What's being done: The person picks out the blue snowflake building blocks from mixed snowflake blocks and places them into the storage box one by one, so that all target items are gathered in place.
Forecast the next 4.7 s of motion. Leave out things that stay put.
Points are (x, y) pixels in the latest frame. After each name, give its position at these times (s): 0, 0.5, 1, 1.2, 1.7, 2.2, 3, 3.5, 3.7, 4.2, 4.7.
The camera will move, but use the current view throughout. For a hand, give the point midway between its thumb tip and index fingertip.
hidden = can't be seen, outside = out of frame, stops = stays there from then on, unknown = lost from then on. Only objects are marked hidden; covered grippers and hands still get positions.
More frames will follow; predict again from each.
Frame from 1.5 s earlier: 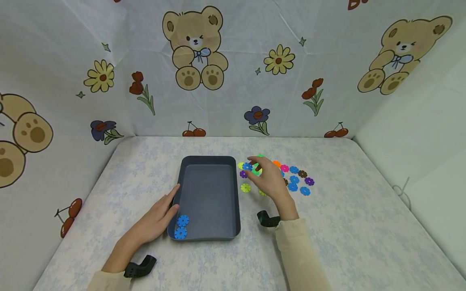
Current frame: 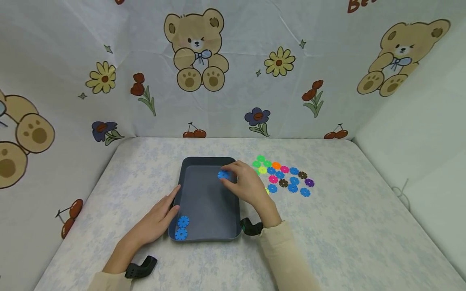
blue snowflake block: (224, 175) (211, 181) (200, 189) (196, 190) (190, 194) (186, 203) (185, 209) stops
right hand: (223, 177) (210, 183) (199, 191) (195, 193) (189, 196) (185, 206) (185, 211) (185, 211) (186, 210) (186, 210) (189, 203)

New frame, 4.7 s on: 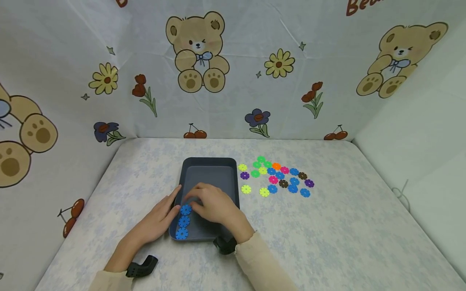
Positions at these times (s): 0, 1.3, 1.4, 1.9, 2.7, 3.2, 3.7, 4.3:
right hand: (190, 203) (213, 187) (215, 187) (224, 183) (241, 176) (251, 175) (260, 175) (268, 177)

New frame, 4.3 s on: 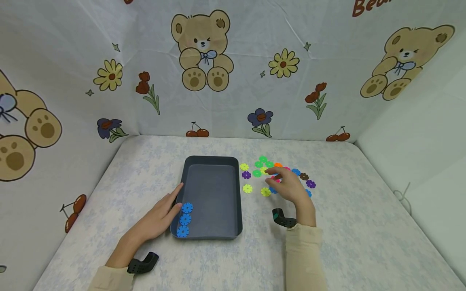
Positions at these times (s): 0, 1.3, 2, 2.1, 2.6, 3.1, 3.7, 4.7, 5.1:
blue snowflake block: (273, 190) (274, 188) (274, 188) (274, 188) (275, 188) (275, 189) (275, 187) (268, 183) (264, 180)
right hand: (270, 177) (276, 190) (274, 190) (274, 190) (275, 191) (275, 191) (274, 188) (268, 183) (264, 182)

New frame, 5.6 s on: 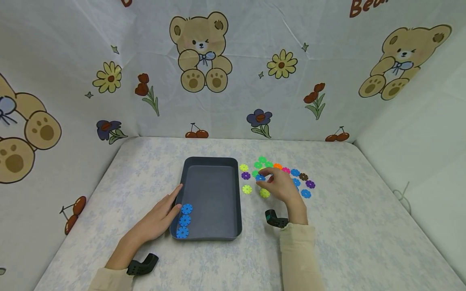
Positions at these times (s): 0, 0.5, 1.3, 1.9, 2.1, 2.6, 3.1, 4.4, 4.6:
blue snowflake block: (261, 178) (256, 176) (246, 174) (237, 176) (234, 177) (227, 179) (219, 182) (202, 191) (199, 191)
right hand: (261, 180) (256, 178) (247, 177) (237, 178) (234, 179) (228, 181) (220, 183) (202, 193) (199, 194)

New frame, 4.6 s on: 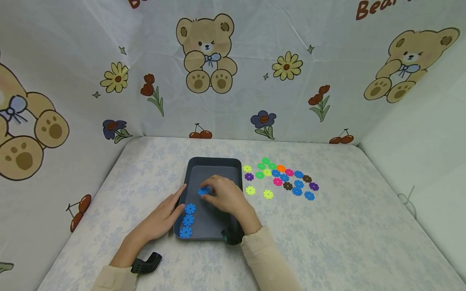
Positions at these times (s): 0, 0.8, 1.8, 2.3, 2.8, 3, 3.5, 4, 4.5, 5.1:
blue snowflake block: (203, 192) (196, 193) (195, 198) stops
right hand: (203, 194) (195, 195) (194, 199) (194, 201) (199, 193) (203, 193) (211, 193) (224, 185) (245, 175) (257, 170)

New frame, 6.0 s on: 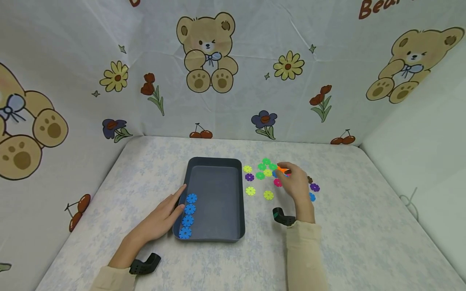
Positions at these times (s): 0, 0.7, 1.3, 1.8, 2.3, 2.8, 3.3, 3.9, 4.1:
blue snowflake block: (285, 179) (285, 179) (285, 179) (285, 178) (285, 178) (286, 178) (285, 176) (280, 172) (278, 171)
right hand: (281, 168) (287, 171) (289, 177) (290, 178) (288, 177) (288, 177) (288, 176) (283, 172) (281, 170)

